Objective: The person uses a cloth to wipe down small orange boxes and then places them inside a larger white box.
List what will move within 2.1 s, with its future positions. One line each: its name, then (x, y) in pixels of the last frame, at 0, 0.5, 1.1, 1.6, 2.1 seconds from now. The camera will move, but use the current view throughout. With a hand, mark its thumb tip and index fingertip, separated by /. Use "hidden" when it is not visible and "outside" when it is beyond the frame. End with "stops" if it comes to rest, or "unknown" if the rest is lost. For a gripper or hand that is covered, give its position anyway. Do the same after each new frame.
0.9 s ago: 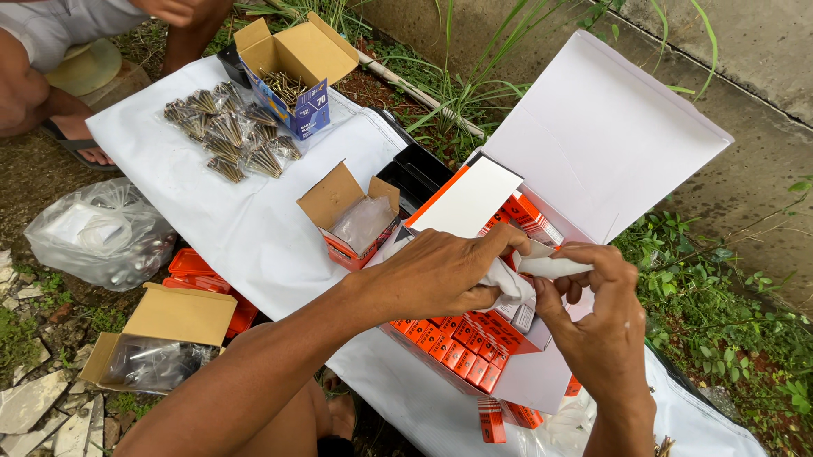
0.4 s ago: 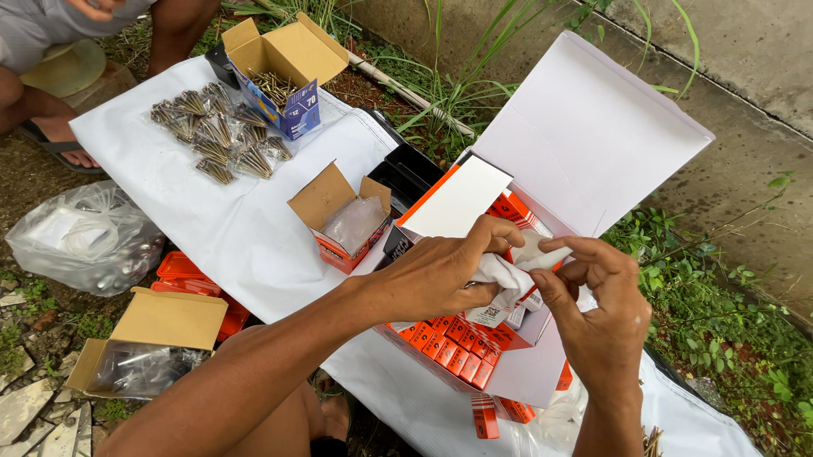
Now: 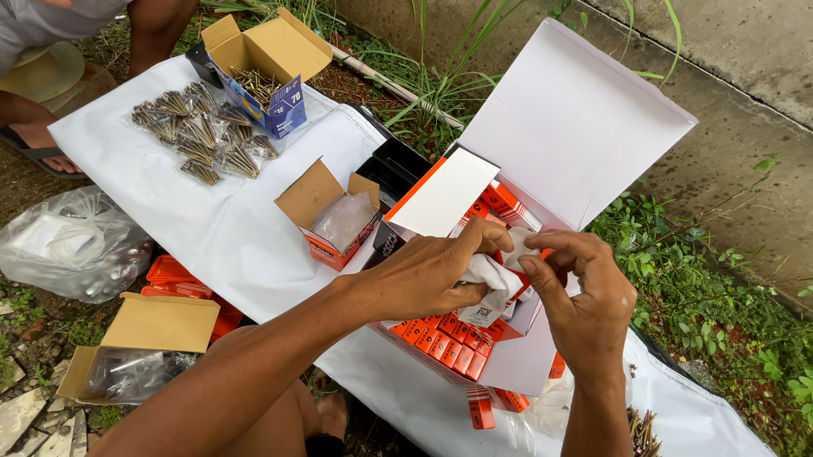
white wiping cloth: (489, 278) (483, 251) (502, 297) (493, 289) (475, 292)
small orange box with open flap: (516, 259) (516, 246) (532, 272) (527, 272) (535, 269)
left hand: (490, 303)/(502, 252) (488, 273)/(497, 231) (471, 292)/(539, 251) (502, 303)/(533, 243) (503, 307)/(498, 304)
right hand: (528, 263)/(543, 251) (515, 276)/(526, 245) (545, 265)/(540, 254) (525, 281)/(527, 274) (563, 263)/(565, 256)

